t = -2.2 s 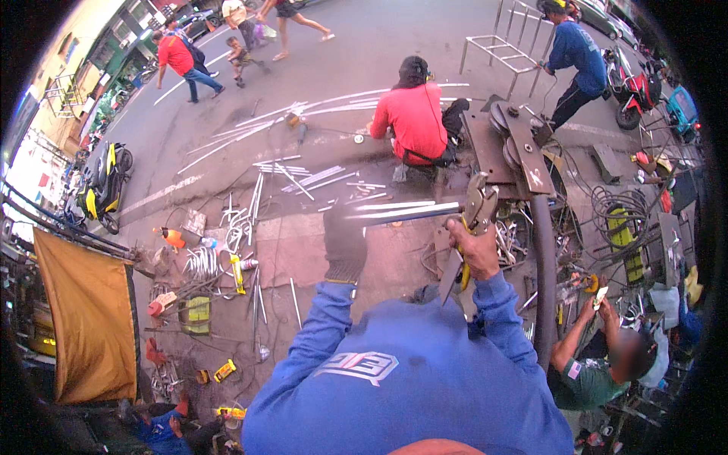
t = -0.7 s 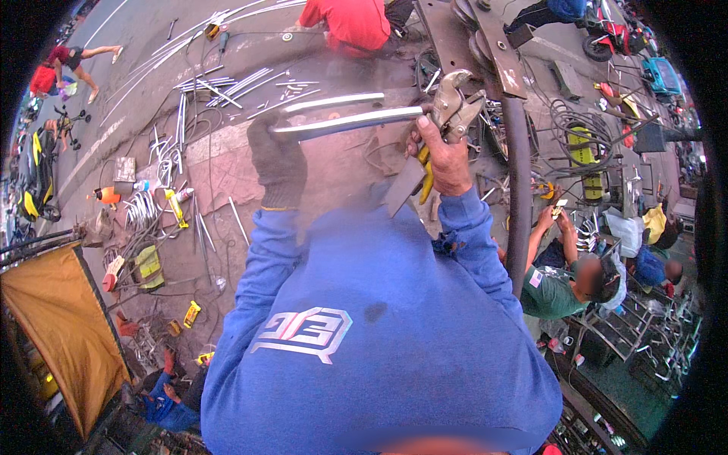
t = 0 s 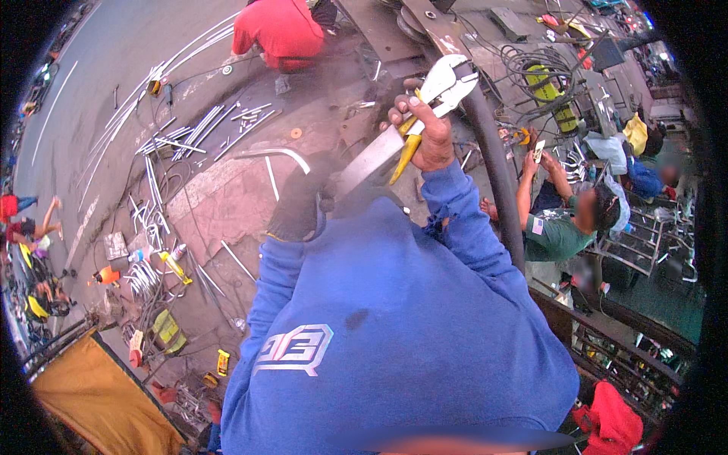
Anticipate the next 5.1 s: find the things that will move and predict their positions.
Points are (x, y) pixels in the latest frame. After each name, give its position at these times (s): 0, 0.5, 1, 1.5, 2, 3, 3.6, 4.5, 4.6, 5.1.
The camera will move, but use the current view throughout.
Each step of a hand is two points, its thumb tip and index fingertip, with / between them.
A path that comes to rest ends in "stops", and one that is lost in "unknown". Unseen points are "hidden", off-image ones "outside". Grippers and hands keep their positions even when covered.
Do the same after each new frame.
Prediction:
U-shaped bent metal tube: (284, 156) (329, 166) (323, 97) (341, 56) (330, 55) (268, 23) (253, 144) (242, 242) (244, 239) (250, 227)
yellow-handled locking pliers: (428, 108) (423, 104) (509, 113) (494, 88) (473, 42) (460, 50) stops
flat metal try square: (371, 159) (373, 156) (359, 74) (376, 41) (387, 39) stops
left hand: (323, 163)/(331, 160) (349, 182)/(346, 181) (354, 106)/(352, 107) (368, 58)/(368, 71) (351, 53)/(343, 66) (255, 39)/(258, 35) (263, 148)/(262, 155) (233, 264)/(230, 262) (233, 259)/(230, 254) (237, 233)/(236, 231)
right hand: (412, 102)/(408, 85) (422, 81)/(408, 84) (502, 107)/(496, 104) (488, 95)/(485, 71) (467, 58)/(479, 33) (482, 82)/(517, 79) (501, 138)/(502, 138) (385, 201)/(389, 189) (367, 216)/(368, 205) (308, 215)/(305, 212)

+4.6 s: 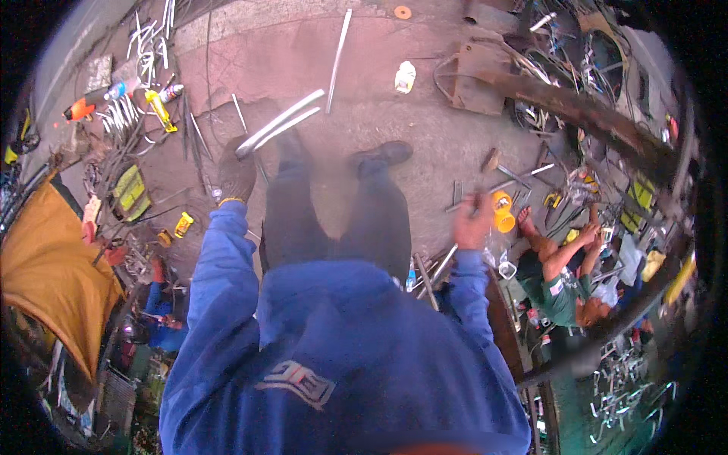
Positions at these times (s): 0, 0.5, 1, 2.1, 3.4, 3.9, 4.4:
U-shaped bent metal tube: (275, 125) (286, 100) (270, 97) hidden hidden hidden hidden
straight metal tube: (338, 60) (338, 60) (328, 66) (495, 269) hidden hidden hidden
left hand: (249, 149)/(245, 139) (263, 102)/(262, 97) (250, 109)/(248, 102) unknown
right hand: (460, 197)/(469, 186) (361, 111)/(358, 104) (338, 85)/(331, 83) (447, 291)/(449, 279) unknown

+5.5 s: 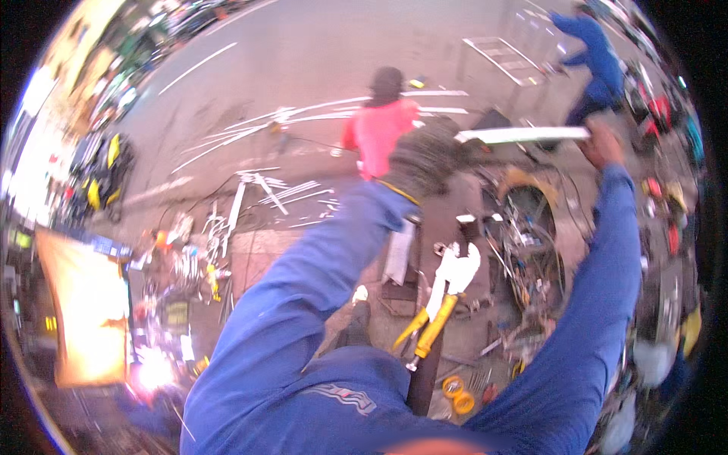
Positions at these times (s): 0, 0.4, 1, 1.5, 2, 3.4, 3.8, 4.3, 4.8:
U-shaped bent metal tube: (469, 136) (474, 131) (459, 124) (459, 124) (457, 124) (407, 173) (258, 204) (252, 244) (284, 264)
straight metal tube: (552, 133) (559, 120) (532, 119) (540, 118) (546, 121) (595, 144) (678, 131) (497, 357) (489, 360)
left hand: (466, 142)/(458, 132) (465, 129)/(445, 131) (444, 115)/(424, 125) (442, 114)/(426, 128) (441, 124)/(427, 108) (383, 195)/(377, 183) (236, 226)/(233, 220) (223, 241)/(220, 239) (256, 265)/(251, 258)
right hand: (576, 141)/(581, 127) (588, 122)/(590, 113) (563, 120)/(563, 112) (566, 120)/(570, 113) (570, 130)/(575, 123) (633, 153)/(631, 129) (679, 202)/(692, 172) (486, 403)/(476, 381) (461, 397)/(465, 380)

